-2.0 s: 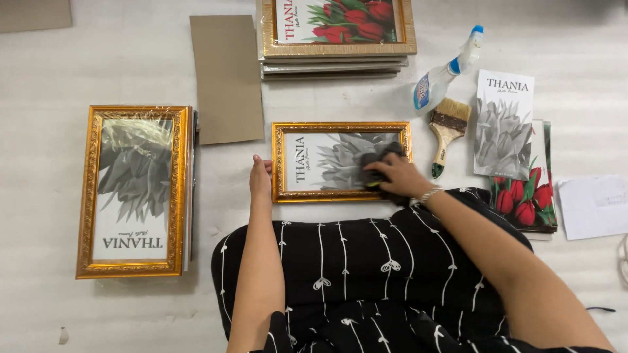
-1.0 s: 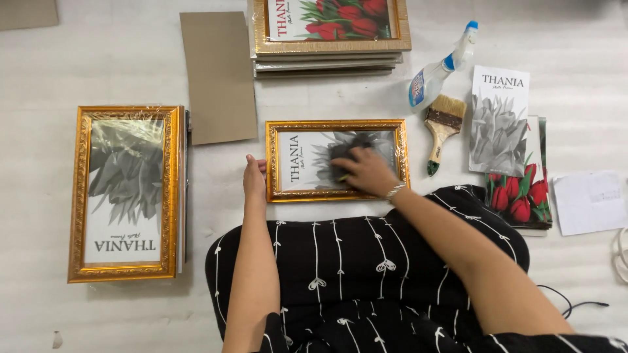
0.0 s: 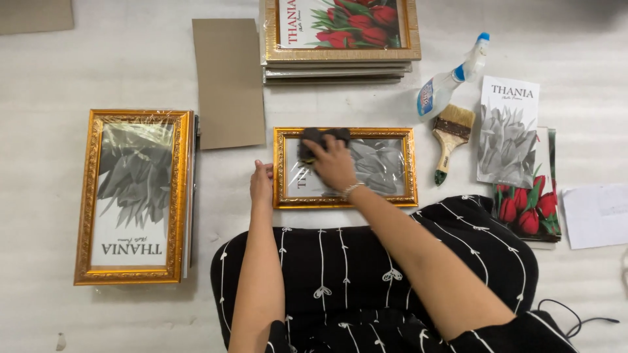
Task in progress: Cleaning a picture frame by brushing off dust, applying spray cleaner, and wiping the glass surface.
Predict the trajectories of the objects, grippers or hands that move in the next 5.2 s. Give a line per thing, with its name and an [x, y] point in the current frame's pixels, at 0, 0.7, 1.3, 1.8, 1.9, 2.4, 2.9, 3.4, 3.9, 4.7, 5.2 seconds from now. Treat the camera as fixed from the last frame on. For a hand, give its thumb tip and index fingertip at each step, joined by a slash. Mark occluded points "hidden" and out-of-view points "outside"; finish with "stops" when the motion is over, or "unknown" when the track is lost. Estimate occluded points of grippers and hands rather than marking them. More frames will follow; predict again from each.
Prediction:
dark cleaning cloth: [323, 143] [343, 150] [305, 187] [311, 133] [303, 150] [346, 136] [361, 185] [381, 141] [395, 146] [399, 152] [368, 180]
right hand: [318, 157]/[304, 139] [325, 155]/[332, 134] [310, 206]/[296, 196] [306, 148]/[294, 128] [300, 168]/[286, 152] [346, 146]/[330, 134] [363, 203]/[351, 192] [371, 150]/[365, 133] [395, 153]/[383, 147] [401, 159]/[387, 152] [367, 198]/[354, 184]

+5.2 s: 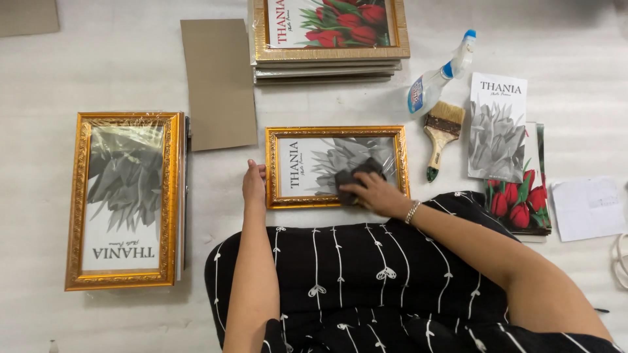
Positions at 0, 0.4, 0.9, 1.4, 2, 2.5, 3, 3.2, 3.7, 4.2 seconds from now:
dark cleaning cloth: [359, 181] [349, 139] [300, 178] [297, 176] [286, 139] [398, 155] [290, 154] [297, 172] [378, 167] [288, 180]
right hand: [359, 199]/[346, 185] [342, 149]/[333, 132] [305, 187]/[290, 181] [289, 188]/[279, 175] [281, 147]/[267, 132] [387, 156]/[391, 138] [278, 162]/[272, 143] [293, 185]/[282, 172] [374, 179]/[360, 164] [282, 194]/[271, 179]

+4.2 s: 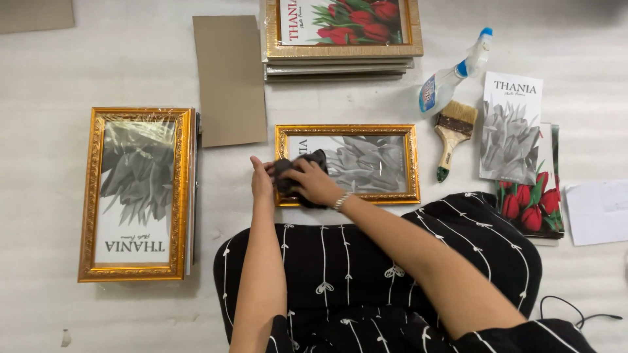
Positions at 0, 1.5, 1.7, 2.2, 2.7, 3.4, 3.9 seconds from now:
dark cleaning cloth: [299, 176] [411, 164] [377, 163] [323, 153] [381, 151] [363, 140] [398, 175]
right hand: [293, 190]/[283, 175] [405, 174]/[401, 160] [362, 170]/[355, 159] [317, 165]/[301, 147] [364, 155]/[365, 135] [359, 152]/[346, 131] [391, 187]/[379, 178]

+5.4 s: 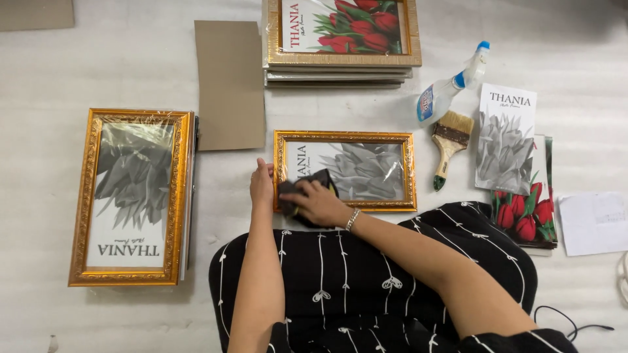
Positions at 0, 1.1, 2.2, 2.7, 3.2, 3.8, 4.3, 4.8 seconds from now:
dark cleaning cloth: [308, 195] [303, 154] [312, 139] [404, 158] [299, 161] [399, 167] [299, 175] [389, 183]
right hand: [298, 209]/[284, 196] [295, 162]/[281, 152] [303, 148]/[292, 128] [390, 158]/[398, 138] [281, 166]/[280, 142] [391, 170]/[391, 147] [283, 175]/[278, 152] [381, 187]/[375, 170]

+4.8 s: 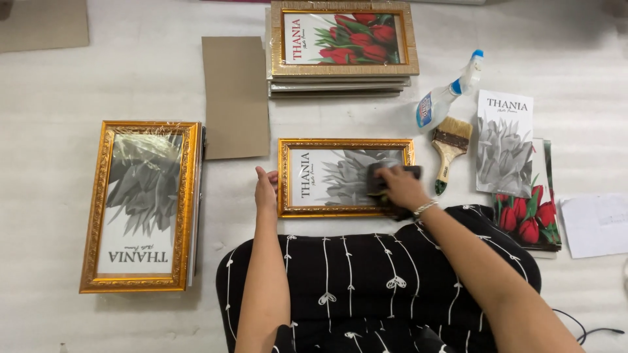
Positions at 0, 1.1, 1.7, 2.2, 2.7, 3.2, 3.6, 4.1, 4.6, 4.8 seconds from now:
dark cleaning cloth: [392, 187] [382, 193] [309, 195] [374, 181] [327, 177] [364, 169] [390, 168] [298, 171] [402, 178] [363, 180]
right hand: [385, 191]/[378, 174] [377, 203]/[368, 193] [304, 205]/[291, 195] [364, 187]/[356, 170] [314, 177]/[311, 160] [353, 171]/[347, 153] [378, 161]/[393, 145] [287, 178]/[281, 155] [394, 175]/[407, 158] [350, 176]/[362, 158]

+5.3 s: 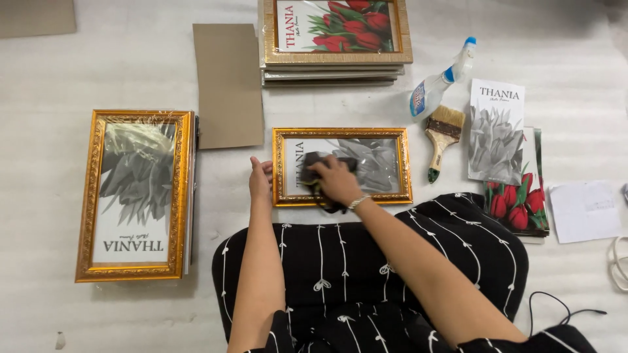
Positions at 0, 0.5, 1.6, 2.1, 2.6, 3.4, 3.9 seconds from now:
dark cleaning cloth: [327, 177] [383, 180] [381, 188] [284, 181] [380, 176] [338, 166] [339, 154]
left hand: [251, 155]/[273, 161] [280, 171]/[278, 177] [406, 200]/[404, 173] [291, 180]/[293, 157] [393, 173]/[401, 154] [343, 162]/[342, 138] [353, 149]/[366, 133]
right hand: [319, 179]/[314, 168] [371, 176]/[367, 164] [412, 160]/[408, 154] [397, 164]/[398, 159] [411, 167]/[410, 156] [394, 165]/[401, 152] [402, 164]/[405, 152]

